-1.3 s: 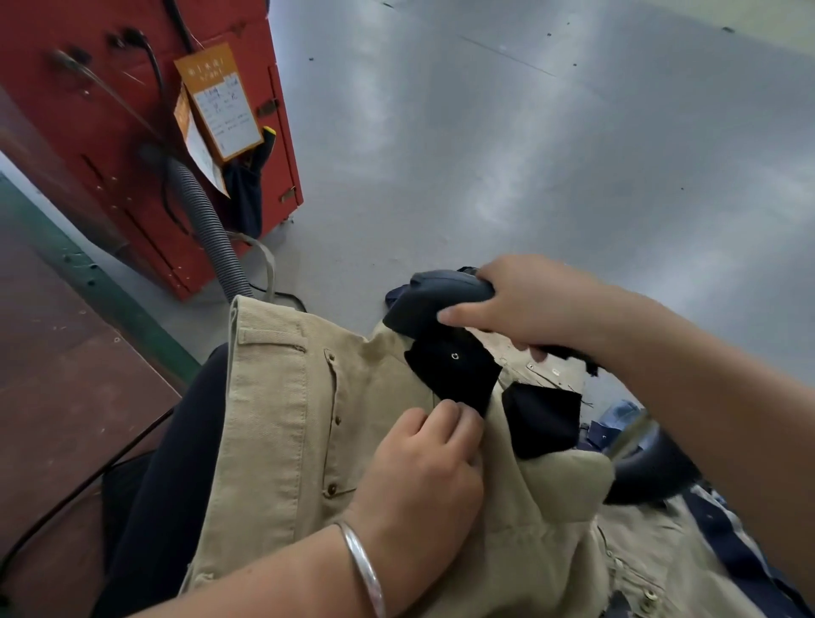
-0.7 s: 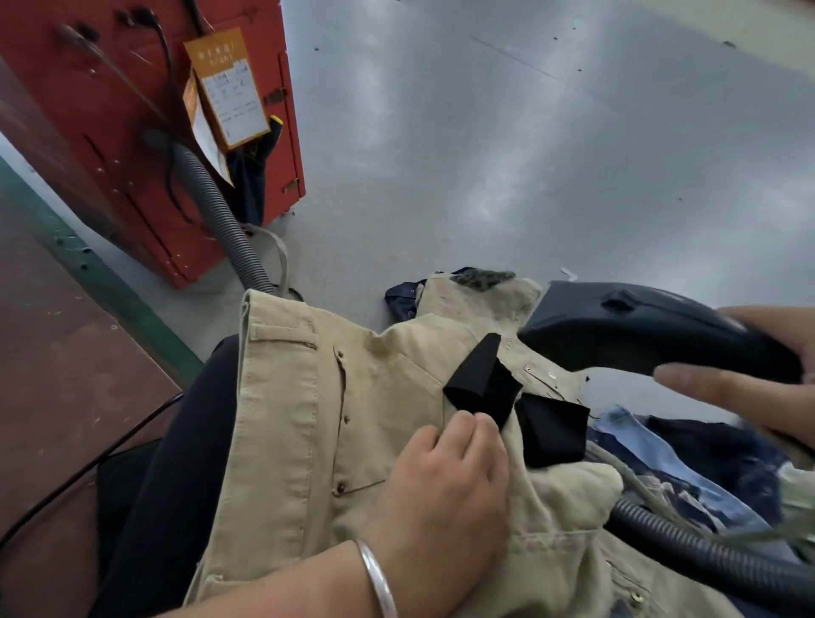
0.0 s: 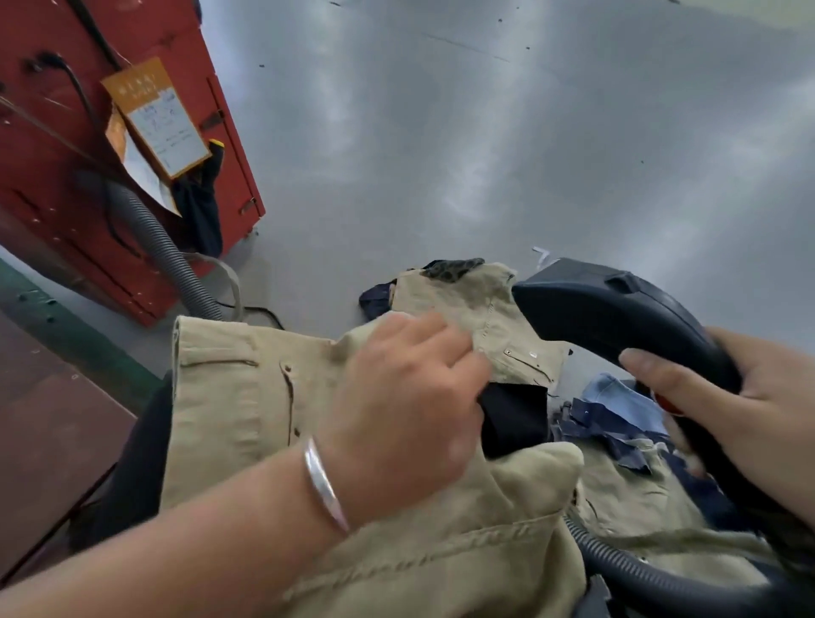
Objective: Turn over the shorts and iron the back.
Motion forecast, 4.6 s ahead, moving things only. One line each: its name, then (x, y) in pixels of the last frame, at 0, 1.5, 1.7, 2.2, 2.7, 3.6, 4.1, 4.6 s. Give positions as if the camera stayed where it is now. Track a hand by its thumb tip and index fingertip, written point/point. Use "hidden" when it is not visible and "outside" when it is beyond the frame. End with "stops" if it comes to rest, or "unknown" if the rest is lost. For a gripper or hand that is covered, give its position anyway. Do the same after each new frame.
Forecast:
khaki shorts with black patches: (388, 529) (361, 507) (351, 510) (356, 514) (356, 516) (356, 532) stops
black handheld tool with hose: (643, 325) (580, 328) (690, 409) (540, 384) (664, 499) (585, 509) (619, 406) (631, 375)
left hand: (463, 389)/(465, 378) (533, 558)/(545, 534) (515, 551)/(530, 535) (514, 548)/(517, 536) (515, 550)/(520, 542) (505, 591)/(507, 552) (500, 576)/(512, 559) (506, 582)/(515, 570)
right hand: (663, 339)/(645, 378) (553, 352)/(570, 369) (732, 467)/(664, 427) (524, 407)/(542, 421) (717, 557)/(636, 482) (592, 567)/(599, 516) (617, 449)/(602, 427) unknown

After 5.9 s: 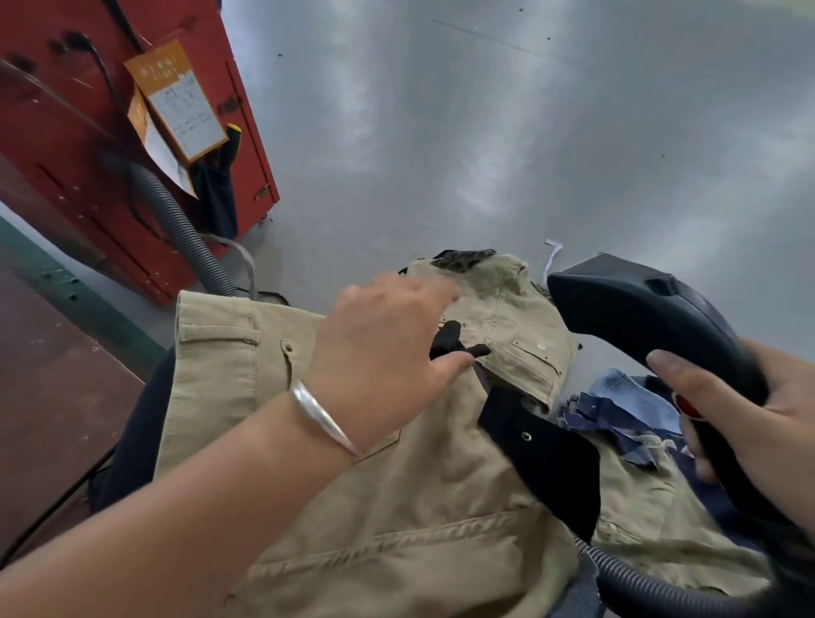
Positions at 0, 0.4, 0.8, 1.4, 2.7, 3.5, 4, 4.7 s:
khaki shorts with black patches: (382, 491) (380, 485) (400, 492) (315, 464) (308, 456) (311, 451) (312, 454) (307, 457)
black handheld tool with hose: (669, 325) (554, 315) (601, 263) (536, 337) (498, 256) (537, 301) (515, 300) (565, 328)
left hand: (472, 340)/(453, 296) (383, 331)/(390, 364) (400, 373)/(408, 378) (406, 447)/(435, 411) (411, 452)/(437, 428) (409, 452)/(440, 421) (410, 453)/(438, 424) (431, 447)/(475, 388)
right hand: (690, 361)/(693, 391) (529, 343)/(534, 332) (615, 268)/(612, 319) (526, 373)/(540, 360) (481, 281)/(524, 311) (526, 331)/(547, 347) (497, 315)/(520, 333) (545, 403)/(567, 366)

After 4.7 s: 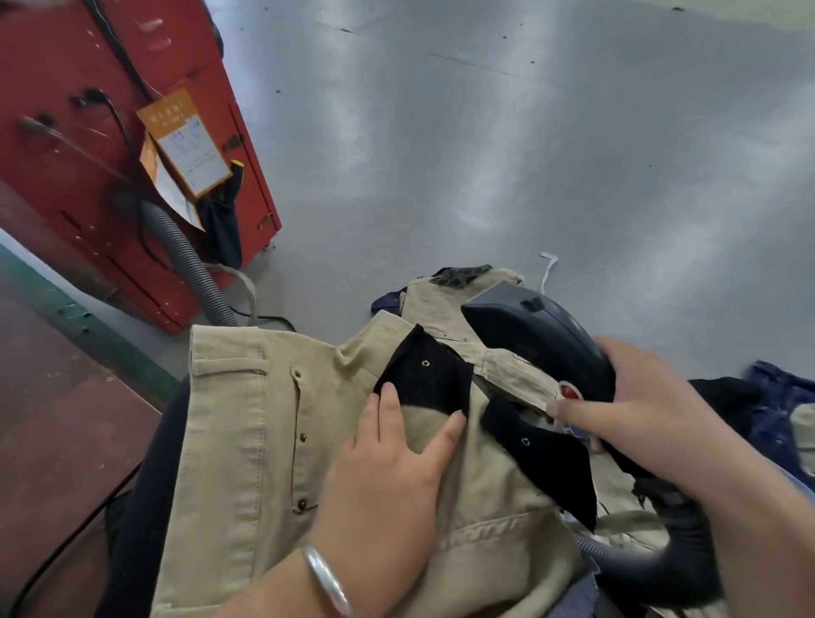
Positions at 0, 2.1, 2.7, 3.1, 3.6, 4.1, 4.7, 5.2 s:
khaki shorts with black patches: (316, 471) (282, 472) (357, 439) (380, 421) (459, 439) (447, 446) (461, 454) (463, 449)
black handheld tool with hose: (554, 338) (428, 351) (501, 262) (478, 381) (581, 291) (525, 302) (482, 335) (548, 371)
left hand: (433, 456)/(473, 399) (108, 549)/(153, 464) (483, 475)/(463, 418) (408, 516)/(403, 491) (338, 484)/(346, 443) (365, 429)/(399, 400) (405, 460)/(432, 443) (413, 478)/(431, 467)
right hand: (540, 410)/(558, 373) (446, 413)/(459, 385) (474, 361)/(536, 314) (467, 440)/(501, 409) (595, 376)/(609, 340) (510, 430)/(535, 360) (489, 408)/(502, 381) (518, 459)/(561, 428)

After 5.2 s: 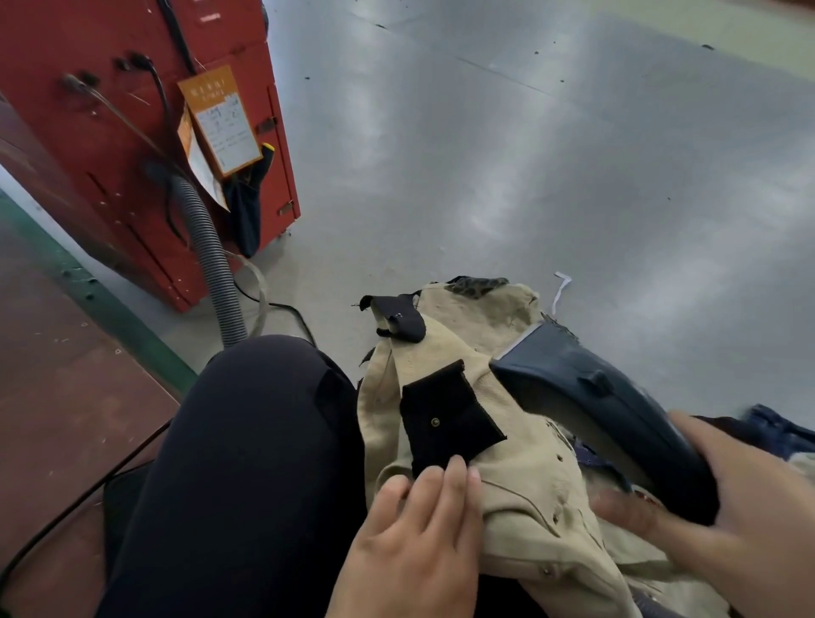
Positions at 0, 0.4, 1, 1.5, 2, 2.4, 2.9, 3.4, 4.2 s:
khaki shorts with black patches: (497, 471) (495, 470) (489, 456) (483, 452) (484, 443) (472, 448) (487, 471) (478, 458) (486, 478)
black handheld tool with hose: (618, 408) (507, 389) (608, 362) (473, 343) (588, 293) (627, 206) (555, 425) (580, 258) (583, 362)
left hand: (449, 496)/(458, 484) (453, 499)/(470, 486) (453, 487)/(468, 491) (446, 480)/(459, 493) (440, 477)/(451, 486) (436, 482)/(454, 493) (440, 487)/(457, 484) (449, 467)/(445, 416) (486, 576)/(446, 608)
right hand: (597, 501)/(615, 466) (486, 426)/(547, 442) (589, 476)/(611, 419) (503, 398)/(509, 380) (620, 376)/(623, 345) (624, 294)/(642, 262) (600, 495)/(596, 473) (584, 330)/(592, 307) (583, 453)/(601, 413)

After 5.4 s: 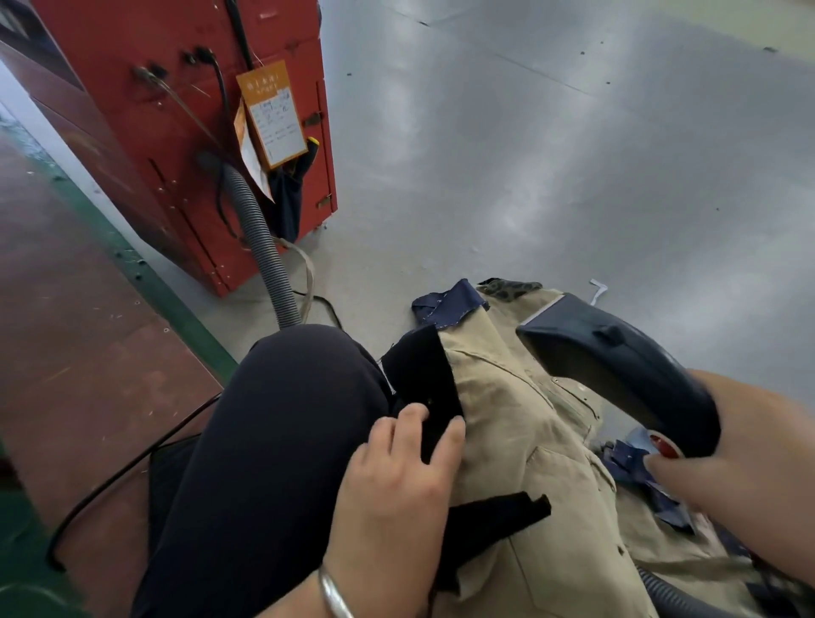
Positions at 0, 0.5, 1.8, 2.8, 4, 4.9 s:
khaki shorts with black patches: (522, 478) (531, 472) (528, 469) (524, 461) stops
black handheld tool with hose: (630, 367) (620, 375) (530, 288) (584, 312) (513, 347) (507, 335)
left hand: (416, 467)/(446, 427) (450, 439)/(449, 421) (530, 609)/(468, 491) (535, 551)/(478, 461) (531, 527)/(480, 460) (524, 520)/(481, 466)
right hand: (650, 479)/(657, 434) (633, 472)/(648, 438) (561, 367)/(566, 340) (624, 391)/(629, 368) (573, 390)/(564, 381) (550, 385)/(554, 377)

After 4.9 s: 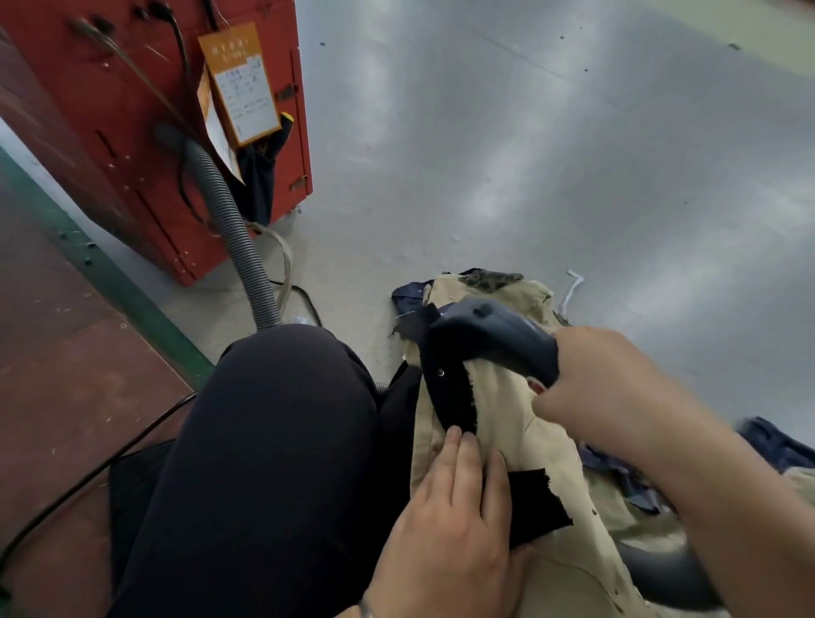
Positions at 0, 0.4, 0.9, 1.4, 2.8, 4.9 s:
khaki shorts with black patches: (520, 465) (518, 464) (516, 464) (516, 512) (516, 485) hidden
black handheld tool with hose: (503, 338) (587, 401) (517, 310) (541, 442) (589, 427) (668, 337)
left hand: (524, 534)/(475, 475) (516, 536)/(474, 480) (516, 541)/(476, 484) (497, 564)/(461, 482) (456, 482)/(466, 493) unknown
right hand: (548, 391)/(551, 382) (612, 472)/(615, 450) (559, 364)/(562, 359) (564, 492)/(584, 479) (601, 480)/(610, 461) (658, 429)/(686, 418)

